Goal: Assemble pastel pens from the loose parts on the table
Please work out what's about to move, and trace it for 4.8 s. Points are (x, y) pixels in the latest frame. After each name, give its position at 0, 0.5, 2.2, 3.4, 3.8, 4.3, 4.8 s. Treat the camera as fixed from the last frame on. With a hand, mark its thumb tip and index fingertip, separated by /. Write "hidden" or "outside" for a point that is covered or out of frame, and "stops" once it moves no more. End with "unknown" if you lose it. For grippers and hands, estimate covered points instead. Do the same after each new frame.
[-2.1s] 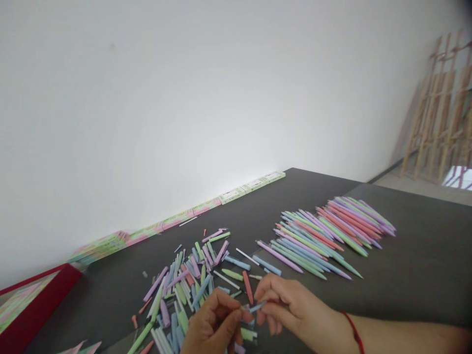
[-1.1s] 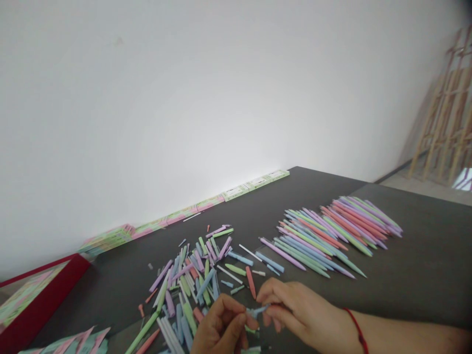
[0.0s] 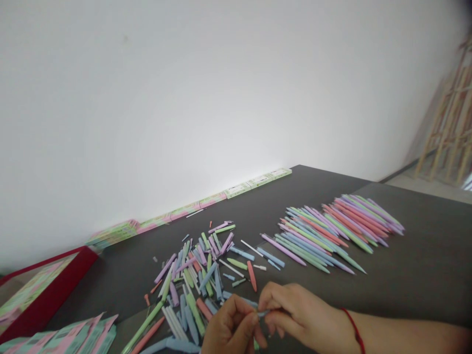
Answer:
small blue pen clicker: (262, 314) (269, 321) (265, 289) (265, 293) stops
left hand: (261, 311)/(254, 325) (267, 328)/(265, 333) outside (207, 285)/(207, 286) (191, 275)/(192, 281) (202, 252)/(199, 253) (212, 241)/(210, 237)
right hand: (269, 316)/(264, 319) (266, 316)/(268, 324) (270, 283)/(270, 289) (268, 284)/(270, 293) stops

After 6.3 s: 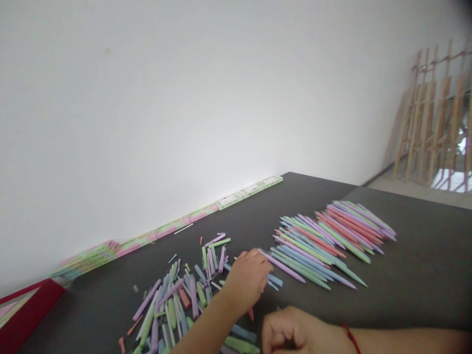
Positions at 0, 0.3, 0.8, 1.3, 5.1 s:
small blue pen clicker: hidden hidden (261, 346) (245, 342) hidden
blue pen upper barrel: (271, 277) (259, 264) (219, 325) outside hidden
left hand: (269, 278)/(276, 276) (256, 273)/(261, 271) (221, 313)/(227, 306) outside unknown
right hand: outside outside (263, 342)/(262, 341) (251, 336)/(249, 339) (255, 294)/(257, 300)

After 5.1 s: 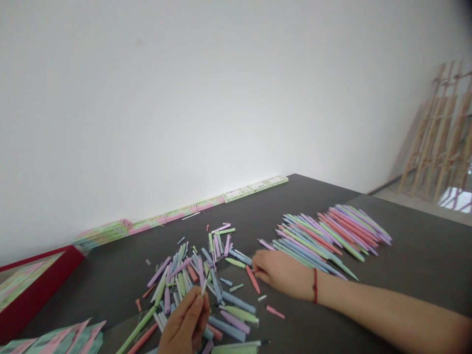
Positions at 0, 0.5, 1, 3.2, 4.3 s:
white pen refill: hidden (192, 282) (183, 279) (214, 290) hidden
right hand: (257, 277)/(258, 281) (238, 253)/(230, 255) (228, 250)/(215, 254) unknown

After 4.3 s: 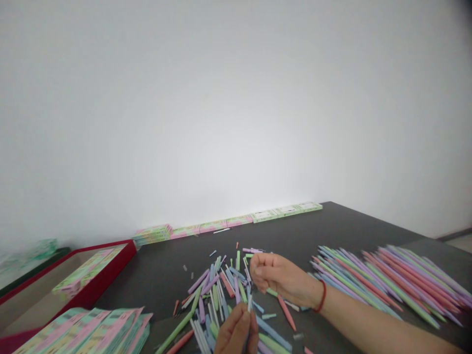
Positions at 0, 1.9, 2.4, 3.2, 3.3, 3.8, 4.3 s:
blue pen upper barrel: hidden hidden (257, 346) (222, 301) (216, 295) (198, 287) (193, 287)
white pen refill: hidden hidden (259, 316) (222, 276) (214, 270) (196, 263) (190, 260)
right hand: (252, 273)/(257, 278) (263, 281)/(262, 279) (265, 317)/(261, 324) (247, 296)/(240, 292) (263, 311)/(259, 310) (257, 293)/(255, 291) (251, 311)/(245, 308)

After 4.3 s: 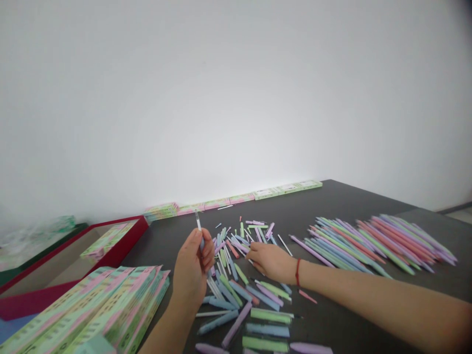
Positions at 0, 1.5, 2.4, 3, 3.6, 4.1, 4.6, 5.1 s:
white pen refill: (198, 223) (238, 257) hidden hidden (251, 266) (256, 252) (268, 260) (258, 255)
blue tapered pen grip: hidden (256, 262) (254, 274) (253, 278) (261, 252) (291, 218) (294, 218) (280, 227)
green pen barrel: hidden (268, 256) (269, 268) (270, 271) (269, 270) (267, 265) stops
left hand: (206, 231)/(209, 241) (240, 261)/(237, 275) (241, 289)/(247, 298) unknown
right hand: (253, 267)/(248, 265) (259, 266)/(260, 263) (254, 274)/(253, 273) (255, 277)/(255, 281) (261, 250)/(259, 252) (292, 208)/(286, 215) (291, 208)/(287, 214) (282, 216)/(282, 229)

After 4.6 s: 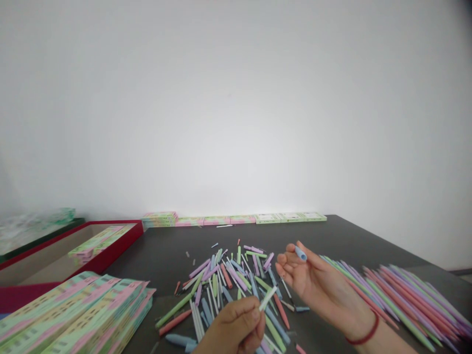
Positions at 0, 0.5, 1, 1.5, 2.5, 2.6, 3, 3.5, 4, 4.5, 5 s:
white pen refill: (268, 299) (257, 290) (251, 285) (239, 273) (257, 290) (256, 289) (255, 289) (257, 290) (257, 292) (240, 276) (249, 284)
blue tapered pen grip: (300, 254) (284, 261) (283, 268) (282, 268) (282, 267) (286, 264) (286, 263) (278, 275) (279, 259) stops
left hand: (263, 309)/(259, 334) (253, 300)/(249, 323) (250, 297)/(247, 317) (239, 284)/(235, 300) (255, 301)/(248, 324) (255, 300)/(248, 324) (254, 300)/(248, 324) (255, 302)/(250, 325) (256, 303)/(251, 325) (241, 286)/(238, 304) (249, 296)/(243, 317)
right hand: (298, 243)/(294, 248) (287, 249)/(286, 264) (286, 253)/(283, 269) outside (271, 266)/(271, 272) (273, 264)/(273, 270) (274, 263)/(273, 269) (267, 273)/(263, 273) (282, 234)/(277, 246) (268, 324)/(263, 323) (271, 260)/(271, 274)

